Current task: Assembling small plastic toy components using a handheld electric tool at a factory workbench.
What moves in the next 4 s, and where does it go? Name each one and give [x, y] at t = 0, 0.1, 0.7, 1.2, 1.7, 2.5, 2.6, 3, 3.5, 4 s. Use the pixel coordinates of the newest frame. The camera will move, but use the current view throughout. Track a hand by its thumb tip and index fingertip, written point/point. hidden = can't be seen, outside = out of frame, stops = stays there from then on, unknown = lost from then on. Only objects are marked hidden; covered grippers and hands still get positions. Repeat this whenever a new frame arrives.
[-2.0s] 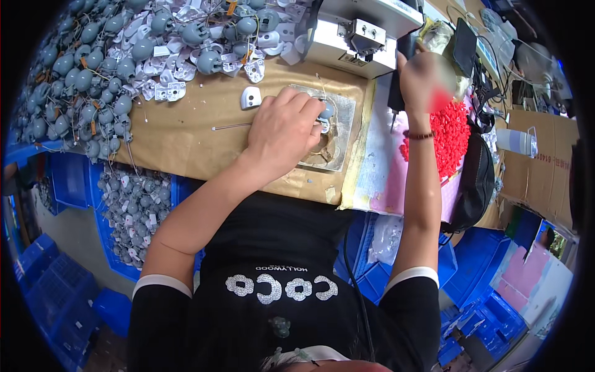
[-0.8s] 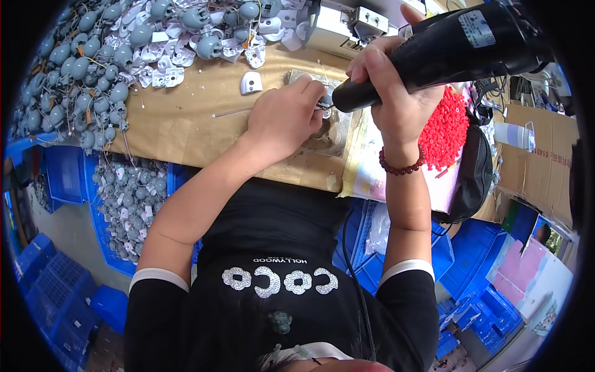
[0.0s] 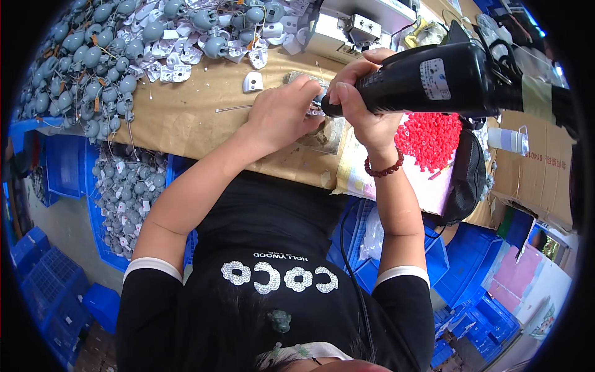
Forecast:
black electric screwdriver: [423, 80] [423, 74] [393, 57] stops
gray ball toy with white base: [317, 102] [318, 101] [326, 106] [261, 150] hidden hidden hidden hidden hidden hidden
white plastic shell: [252, 82] [252, 82] [252, 82] [252, 82] [252, 82] [315, 109] stops
small red plastic insert: hidden hidden hidden hidden hidden [417, 109] [392, 96] [360, 99] [313, 107] [313, 107]
left hand: [315, 118]/[314, 98] [317, 123]/[315, 98] [309, 121]/[324, 99] [242, 162]/[263, 136] [241, 107]/[248, 85] [307, 115]/[309, 102] [307, 118]/[311, 101] [233, 20]/[229, 10] [228, 8]/[221, 4] outside
right hand: [330, 91]/[353, 52] [336, 83]/[361, 45] [374, 70]/[384, 55] [327, 104]/[322, 94] [415, 117]/[411, 110] [409, 110]/[409, 104] [393, 105]/[394, 99] [321, 118]/[317, 109] [332, 109]/[333, 90] [342, 98]/[341, 85]

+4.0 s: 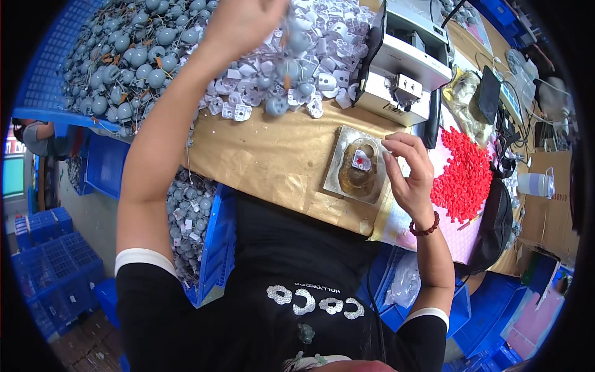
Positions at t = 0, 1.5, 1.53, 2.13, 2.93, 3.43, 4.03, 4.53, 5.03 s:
gray ball part with string: hidden [334, 101] [334, 101] [296, 98] [338, 186] [366, 171] [397, 155] [379, 156] [371, 152]
left hand: [278, 13]/[271, 15] [275, 71]/[272, 71] [279, 73]/[275, 73] [338, 68]/[339, 76] [342, 193]/[350, 180] [341, 184]/[352, 170] [346, 177]/[362, 161] [348, 175]/[359, 165] [352, 171]/[361, 157]
right hand: [386, 156]/[386, 145] [309, 110]/[324, 98] [310, 109]/[323, 96] [341, 99]/[354, 74] [369, 176]/[363, 164] [372, 183]/[367, 168] [393, 165]/[393, 152] [379, 167]/[377, 153] [368, 161]/[371, 145]

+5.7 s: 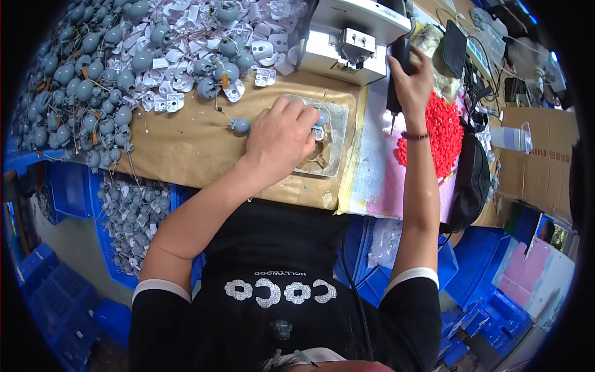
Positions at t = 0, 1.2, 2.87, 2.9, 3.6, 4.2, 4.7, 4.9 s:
black electric screwdriver: [399, 71] [429, 66] [417, 87] [417, 83] [387, 81] stops
white plastic shell: [317, 132] [317, 135] hidden hidden [311, 136] [216, 218] hidden hidden
gray ball part with string: [321, 118] [317, 123] [314, 122] [314, 121] [319, 124] [227, 209] hidden hidden
left hand: [308, 136]/[312, 119] [308, 136]/[311, 116] [307, 135]/[312, 120] [307, 135]/[312, 118] [307, 140]/[312, 121] [214, 217]/[218, 201] [173, 205]/[174, 198] [210, 139]/[213, 131]
right hand: [390, 58]/[415, 51] [343, 84]/[374, 29] [321, 115]/[346, 70] [323, 112]/[348, 67] [340, 109]/[346, 90] [285, 167]/[279, 155] [402, 121]/[400, 109] [412, 127]/[410, 117]

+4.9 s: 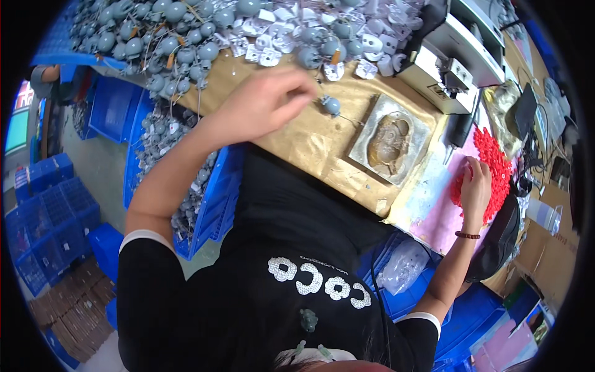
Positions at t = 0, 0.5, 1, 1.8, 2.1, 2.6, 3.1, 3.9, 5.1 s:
white plastic shell: [366, 70] [385, 93] [393, 138] [392, 137] [392, 137] [392, 136] [396, 138] stops
small red plastic insert: hidden hidden [448, 147] hidden hidden hidden [395, 137] hidden [393, 135]
tangled bunch of gray ball parts: hidden hidden hidden outside outside outside [342, 1] [323, 63] [324, 68]
left hand: [302, 105]/[307, 99] [369, 100]/[379, 91] [392, 149]/[408, 131] [324, 10]/[330, 5] outside outside outside [334, 42]/[339, 34] [348, 23]/[362, 3]
right hand: [471, 170]/[472, 160] [473, 172]/[472, 164] [446, 155]/[448, 148] [430, 153]/[430, 144] [435, 152]/[438, 144] [396, 149]/[399, 142] [399, 148]/[406, 134] [360, 29]/[349, 23] [380, 16]/outside

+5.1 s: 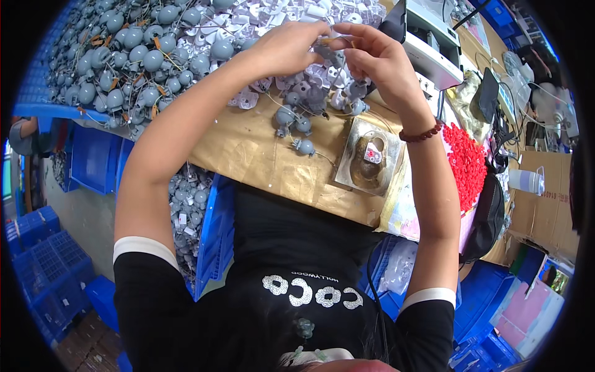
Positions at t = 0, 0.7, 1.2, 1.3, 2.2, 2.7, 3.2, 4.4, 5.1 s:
black electric screwdriver: [440, 107] [440, 107] [440, 107] [440, 107] [440, 107] [440, 107] [440, 107] [494, 124] [469, 101]
white plastic shell: [373, 153] [373, 153] [373, 153] [373, 153] [376, 155] [378, 154] [378, 150] [385, 158] [384, 158]
gray ball part with string: [332, 54] [350, 63] [348, 185] [337, 186] [384, 157] [404, 143] [391, 152] [379, 144] [381, 144]
left hand: [315, 57]/[325, 35] outside/[249, 5] [369, 206]/[380, 170] [358, 203]/[363, 176] [358, 176]/[374, 155] [356, 170]/[370, 157] [361, 168]/[366, 161] [369, 159]/[377, 142] [370, 159]/[376, 142]
right hand: [345, 49]/[334, 29] [384, 71]/[377, 36] [394, 164]/[394, 155] [383, 168]/[384, 162] [389, 179]/[378, 157] [399, 150]/[402, 135] [392, 158]/[386, 144] [469, 114]/[501, 110] [434, 90]/[437, 86]

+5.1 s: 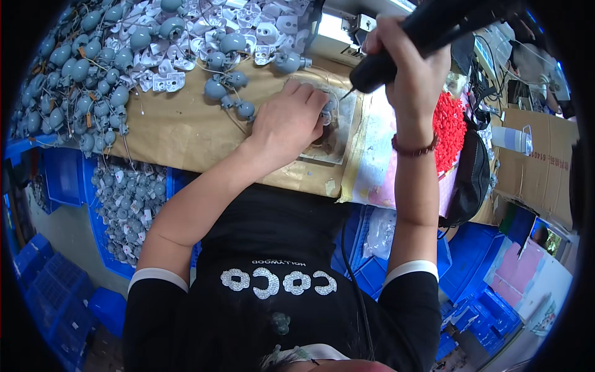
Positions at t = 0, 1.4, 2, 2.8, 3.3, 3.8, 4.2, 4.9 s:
black electric screwdriver: [430, 33] [441, 67] [399, 65] stops
white plastic shell: hidden hidden hidden hidden hidden [265, 23] [323, 108] [319, 114]
left hand: [317, 121]/[322, 101] [315, 118]/[318, 98] [315, 124]/[322, 108] [125, 250]/[125, 242] [183, 110]/[182, 103] [260, 35]/[272, 13] [307, 118]/[331, 111] [306, 119]/[315, 95]
right hand: [378, 24]/[383, 20] [373, 68]/[401, 40] [332, 98]/[336, 86] [407, 123]/[407, 119] [411, 125]/[409, 122] [416, 124]/[414, 119] [416, 132]/[414, 127] [371, 123]/[369, 114]

